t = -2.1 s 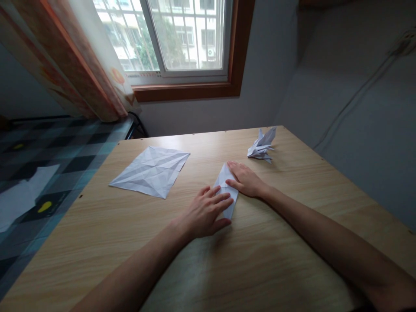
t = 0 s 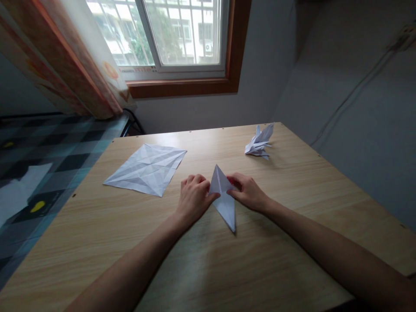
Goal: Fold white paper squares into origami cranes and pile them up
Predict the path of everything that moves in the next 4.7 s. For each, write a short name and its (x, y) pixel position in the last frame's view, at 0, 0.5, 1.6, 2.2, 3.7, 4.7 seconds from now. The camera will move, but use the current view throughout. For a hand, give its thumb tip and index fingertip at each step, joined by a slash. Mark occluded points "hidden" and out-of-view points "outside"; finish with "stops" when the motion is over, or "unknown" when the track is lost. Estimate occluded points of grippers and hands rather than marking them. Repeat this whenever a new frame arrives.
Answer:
left hand: (218, 194)/(210, 195) (210, 201)/(215, 202) (233, 232)/(215, 199) (216, 199)/(215, 200) (217, 190)/(215, 183) (209, 195)/(215, 198)
right hand: (229, 191)/(222, 183) (233, 198)/(225, 201) (230, 221)/(228, 191) (234, 195)/(229, 195) (229, 191)/(231, 182) (235, 192)/(229, 195)

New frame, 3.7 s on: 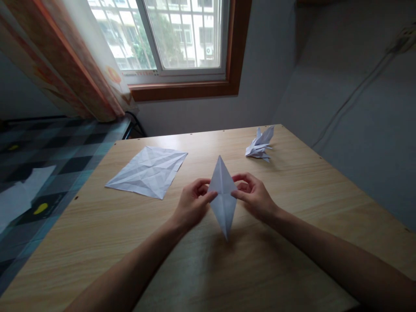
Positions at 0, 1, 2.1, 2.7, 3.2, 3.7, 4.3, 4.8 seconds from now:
partly folded white origami paper: (223, 195) (223, 199) (222, 198) (224, 196) (228, 203) (227, 197) (223, 197) (222, 198)
left hand: (218, 193)/(216, 185) (211, 198)/(216, 201) (208, 195)/(211, 197) (230, 219)/(219, 197) (222, 217)/(227, 199) (209, 200)/(219, 196) (224, 208)/(219, 210) (219, 201)/(214, 205)
right hand: (230, 193)/(232, 184) (237, 195)/(230, 198) (235, 195)/(229, 197) (230, 207)/(233, 208) (230, 211)/(221, 189) (238, 211)/(229, 185) (229, 209)/(222, 195) (227, 199)/(229, 202)

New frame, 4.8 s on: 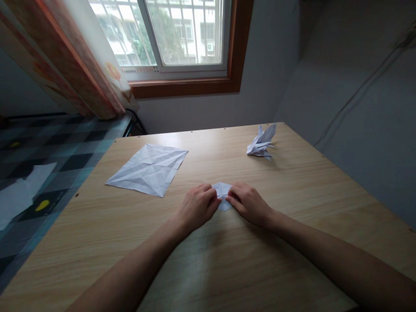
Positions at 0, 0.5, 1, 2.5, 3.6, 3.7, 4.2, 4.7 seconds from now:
left hand: (219, 199)/(214, 204) (216, 205)/(222, 202) (220, 209)/(224, 201) (220, 209)/(222, 203) (219, 200)/(218, 178) (218, 198)/(218, 180) (213, 203)/(219, 199) (215, 203)/(214, 205)
right hand: (227, 197)/(229, 201) (231, 201)/(231, 205) (230, 189)/(224, 181) (236, 199)/(230, 197) (233, 191)/(229, 191) (233, 192)/(230, 194) (232, 203)/(232, 209) (230, 202)/(227, 204)

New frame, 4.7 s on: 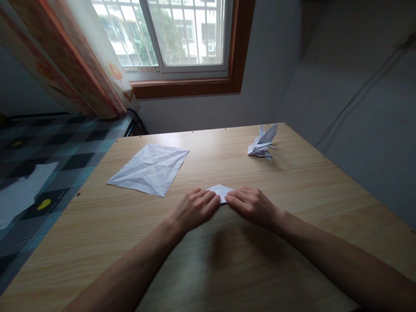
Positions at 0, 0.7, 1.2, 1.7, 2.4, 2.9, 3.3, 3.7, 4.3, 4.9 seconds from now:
left hand: (216, 203)/(215, 205) (219, 205)/(212, 208) (214, 199)/(215, 201) (215, 204)/(215, 207) (216, 198)/(215, 193) (219, 200)/(215, 199) (218, 199)/(207, 186) (214, 196)/(201, 186) (216, 187)/(213, 196) (216, 188)/(207, 184)
right hand: (231, 202)/(228, 204) (225, 207)/(231, 206) (226, 201)/(225, 202) (234, 202)/(232, 207) (226, 193)/(219, 194) (223, 201)/(215, 198) (228, 193)/(222, 192) (223, 196)/(219, 195) (217, 185)/(220, 190) (217, 187)/(226, 181)

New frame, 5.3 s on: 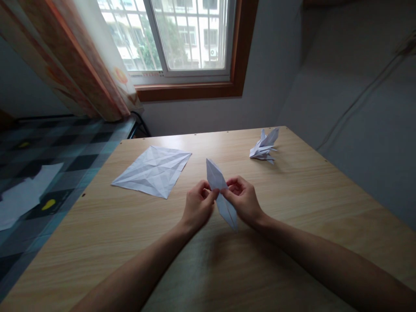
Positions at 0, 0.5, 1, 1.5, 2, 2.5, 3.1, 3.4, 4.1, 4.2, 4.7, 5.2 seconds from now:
partly folded white origami paper: (220, 192) (218, 184) (213, 182) (215, 185) (215, 188) (216, 192) (220, 193) (219, 196) (223, 191) (223, 190) (223, 193) (221, 196)
right hand: (220, 190)/(226, 187) (225, 190)/(224, 190) (222, 196)/(216, 195) (222, 193)/(218, 182) (221, 190)/(223, 192) (220, 194)/(225, 191) (222, 186)/(226, 190) (219, 190)/(225, 197) (228, 189)/(226, 183) (231, 190)/(225, 183) (226, 190)/(224, 189) (223, 190)/(228, 178)

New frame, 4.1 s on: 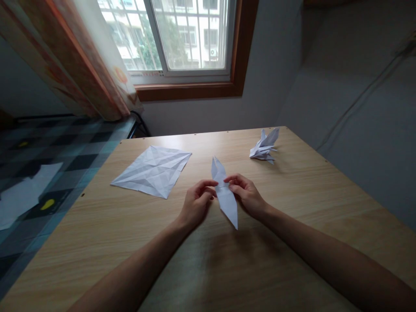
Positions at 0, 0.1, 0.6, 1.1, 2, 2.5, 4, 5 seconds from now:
partly folded white origami paper: (224, 192) (223, 191) (223, 193) (221, 196) (217, 190) (215, 194) (217, 186) (226, 186)
left hand: (215, 194)/(215, 186) (215, 196)/(216, 185) (221, 191)/(218, 190) (219, 191)/(211, 193) (216, 188)/(215, 188) (215, 186)/(207, 173) (217, 189)/(213, 195) (228, 199)/(221, 194)
right hand: (229, 189)/(226, 183) (231, 190)/(225, 184) (227, 191)/(225, 189) (224, 190)/(228, 179) (225, 191)/(218, 190) (225, 195)/(220, 188) (219, 197)/(223, 183) (219, 205)/(218, 193)

